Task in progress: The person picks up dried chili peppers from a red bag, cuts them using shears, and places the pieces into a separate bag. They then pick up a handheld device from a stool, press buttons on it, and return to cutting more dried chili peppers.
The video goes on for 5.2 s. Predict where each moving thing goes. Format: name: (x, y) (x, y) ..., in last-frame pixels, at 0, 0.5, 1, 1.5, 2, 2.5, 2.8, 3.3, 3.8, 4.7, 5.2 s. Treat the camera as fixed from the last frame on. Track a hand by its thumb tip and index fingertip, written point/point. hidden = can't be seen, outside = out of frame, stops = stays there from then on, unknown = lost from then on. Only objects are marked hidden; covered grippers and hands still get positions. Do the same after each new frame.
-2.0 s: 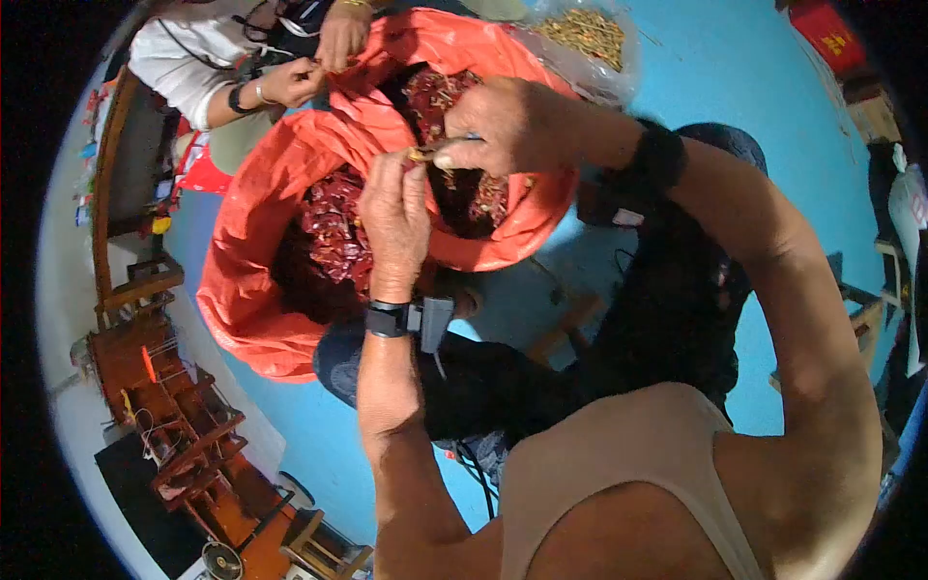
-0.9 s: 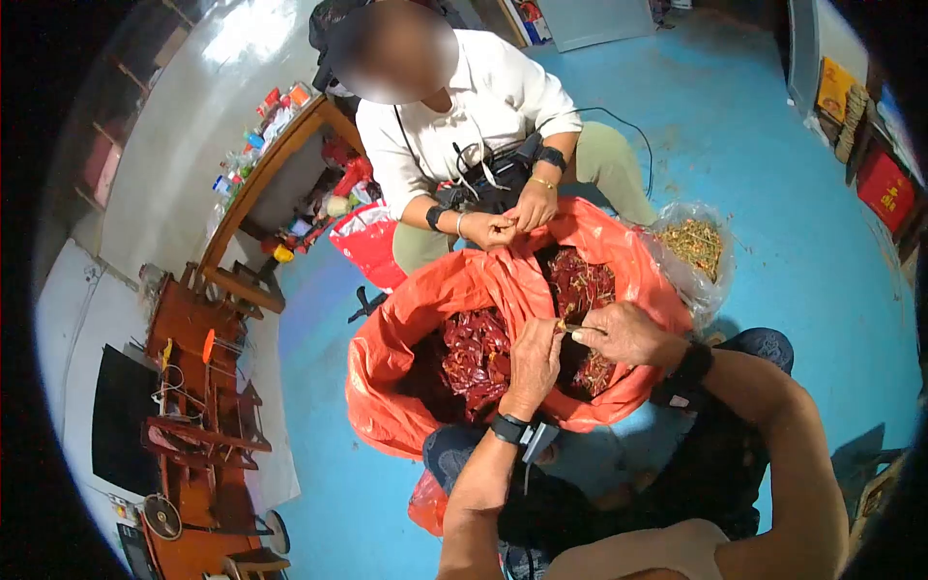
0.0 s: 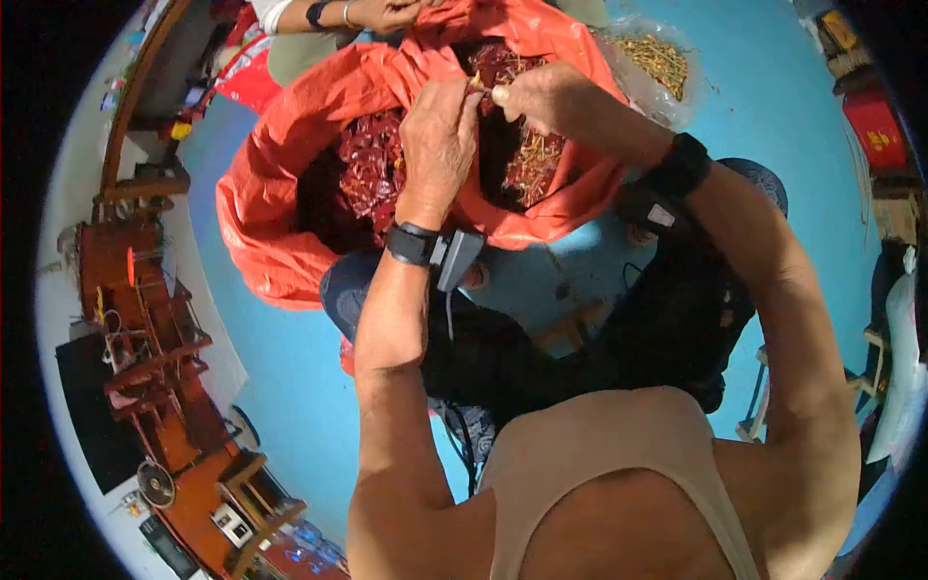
blue-handled shears: (493, 91) (512, 112) (479, 92) (488, 98) (503, 113) (479, 91) (508, 113) (501, 85) outside (698, 29) (708, 35)
dried red chili pepper: (474, 84) (453, 90) (453, 88) (450, 93) (449, 77) (451, 92) (448, 87) (454, 60) (420, 88) (438, 93) (447, 95)
left hand: (471, 96)/(465, 86) (456, 98)/(448, 88) (457, 99)/(453, 83) (452, 100)/(448, 88) (440, 94)/(437, 80) (451, 101)/(445, 89) (446, 93)/(446, 79) (453, 69)/(445, 59) (425, 90)/(428, 74) (446, 94)/(449, 84) (456, 95)/(458, 85)
right hand: (494, 108)/(513, 122) (488, 80)/(503, 133) (481, 100)/(509, 122) (475, 106)/(513, 114) (475, 78)/(479, 116) (463, 91)/(497, 113) (475, 70)/(483, 116) (494, 46)/(474, 93) outside (687, 39)/(694, 27) (696, 40)/(702, 50)

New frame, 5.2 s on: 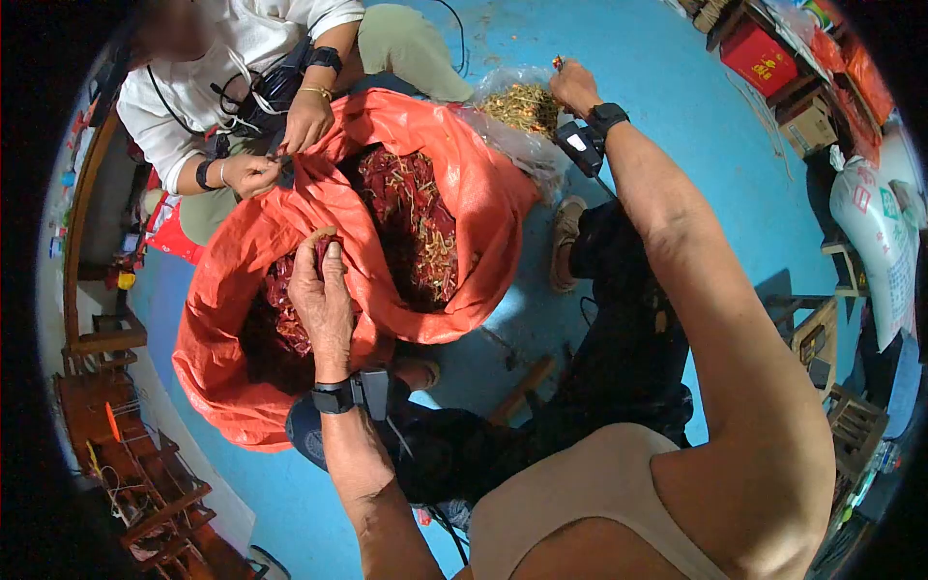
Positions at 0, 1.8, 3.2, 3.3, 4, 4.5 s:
blue-handled shears: (560, 67) (414, 222) (445, 72) (447, 77) (498, 151) (508, 154)
left hand: (333, 245)/(333, 232) (249, 329)/(258, 289) (390, 248)/(394, 248) (395, 251)/(398, 251) (414, 278)/(409, 278) (415, 317)/(403, 309)
right hand: (550, 77)/(559, 84) (380, 243)/(390, 258) (400, 79)/(389, 107) (401, 80)/(392, 103) (425, 81)/(431, 111) (434, 116)/(442, 111)

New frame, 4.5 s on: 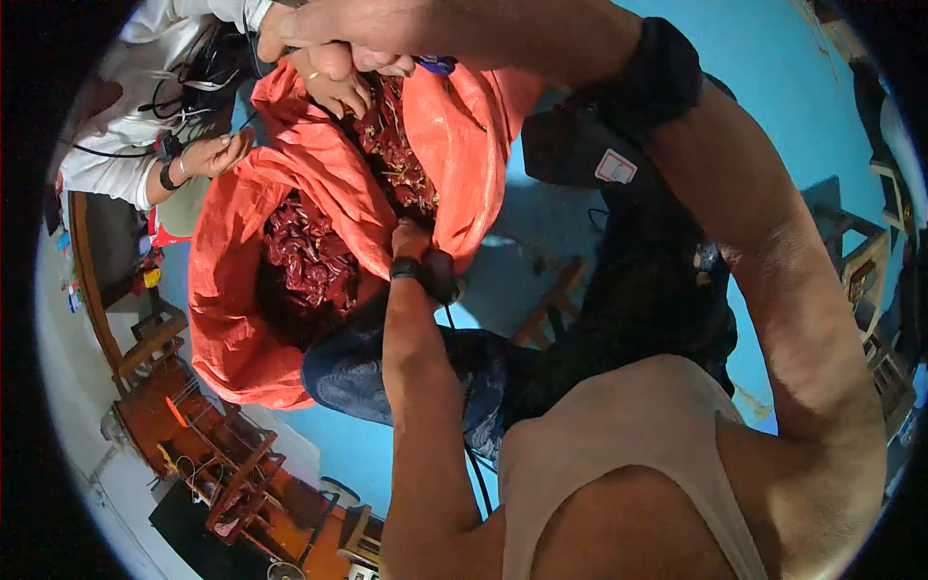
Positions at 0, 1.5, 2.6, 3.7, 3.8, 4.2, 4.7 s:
blue-handled shears: (428, 62) (292, 42) hidden (860, 298) (861, 300) (860, 296) (805, 245)
dried red chili pepper: hidden (388, 184) (348, 167) (383, 212) (384, 211) (379, 206) (379, 161)
left hand: (424, 235)/(410, 228) (364, 168)/(380, 161) (333, 158)/(334, 142) (239, 63)/(233, 53) (236, 64)/(232, 53) (285, 101)/(283, 91) (382, 157)/(379, 136)
right hand: (291, 61)/(308, 45) (253, 106)/(281, 108) outside (854, 303)/(861, 298) (854, 305)/(861, 298) (853, 301)/(859, 296) (615, 35)/(643, 27)

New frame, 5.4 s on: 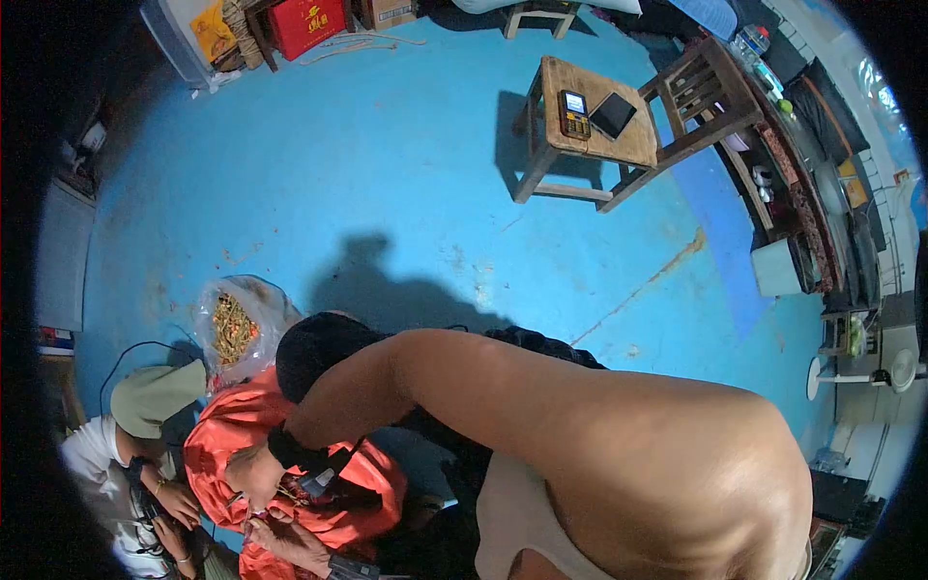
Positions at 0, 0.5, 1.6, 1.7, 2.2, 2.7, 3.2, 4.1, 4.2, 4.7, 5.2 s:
blue-handled shears: (241, 494) (250, 499) (232, 506) (233, 507) (240, 517) (236, 518) (239, 522) (238, 516) (237, 516) (231, 515) (232, 498)
left hand: (265, 515)/(250, 515) (252, 523)/(252, 522) (253, 517)/(269, 516) (254, 519)/(268, 514) (252, 525)/(262, 515) (257, 524)/(265, 514) (265, 524)/(268, 517) (268, 520)/(259, 507) (264, 519)/(255, 510) (265, 515)/(255, 506) (270, 508)/(264, 498)
right hand: (263, 510)/(257, 486) (265, 499)/(262, 486) (256, 504)/(254, 496) (255, 503)/(252, 498) (262, 510)/(260, 504) (262, 512)/(257, 506) (266, 526)/(259, 508) (260, 515)/(252, 503) (259, 517)/(251, 505) (258, 513)/(257, 504) (247, 504)/(254, 495)

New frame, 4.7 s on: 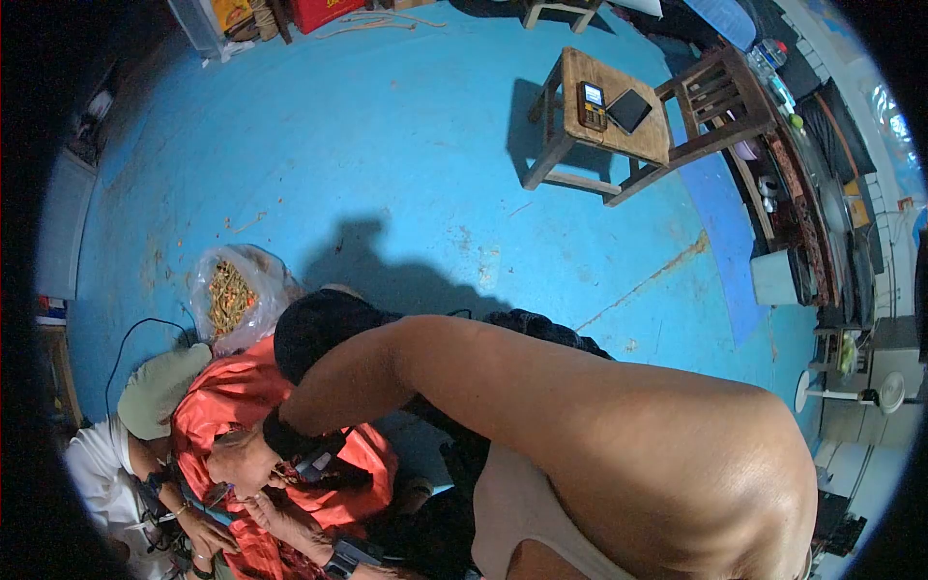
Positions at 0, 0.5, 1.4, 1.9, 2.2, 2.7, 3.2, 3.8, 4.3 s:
blue-handled shears: (220, 492) (221, 474) (211, 487) (222, 487) (229, 488) (217, 529) (234, 520) (177, 472) (176, 470)
dried red chili pepper: (246, 497) (253, 489) (272, 478) (262, 501) (256, 519) (253, 553) (261, 532) hidden hidden
left hand: (254, 493)/(244, 482) (260, 485)/(254, 475) (279, 474)/(274, 465) (263, 501)/(260, 498) (254, 519)/(251, 513) (254, 554)/(253, 541) (257, 531)/(258, 519) (297, 540)/(300, 533) (328, 449)/(322, 443)
right hand: (249, 491)/(248, 480) (237, 480)/(244, 471) (224, 482)/(220, 464) (223, 482)/(226, 469) (239, 501)/(242, 489) (236, 548)/(224, 540) (247, 533)/(243, 516) (190, 497)/(183, 483) (186, 490)/(179, 476)

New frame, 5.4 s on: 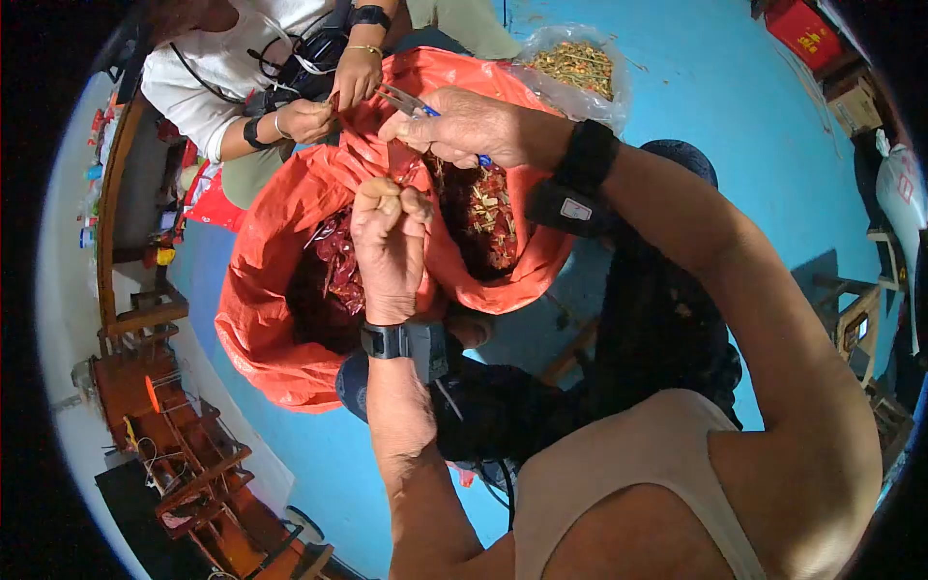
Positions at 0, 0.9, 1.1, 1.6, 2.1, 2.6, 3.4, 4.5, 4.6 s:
blue-handled shears: (420, 109) (432, 113) (423, 118) (421, 153) (427, 150) (436, 167) hidden (437, 152) (439, 150)
small bunch of dried red chilies: (403, 207) (416, 173) (404, 174) (413, 176) (426, 183) (423, 189) (406, 202) (415, 193) (416, 193)
left hand: (389, 201)/(390, 187) (415, 179)/(405, 164) (406, 180)/(402, 166) (415, 173)/(396, 153) (426, 178)/(410, 165) (427, 185)/(409, 178) (410, 204)/(382, 185) (415, 202)/(405, 204) (409, 202)/(407, 203)
right hand: (402, 148)/(393, 151) (418, 146)/(429, 154) (416, 146)/(425, 144) (424, 171)/(425, 158) (437, 175)/(441, 160) (438, 177)/(440, 166) (519, 22)/(525, 14) (427, 168)/(424, 148) (426, 175)/(417, 144)

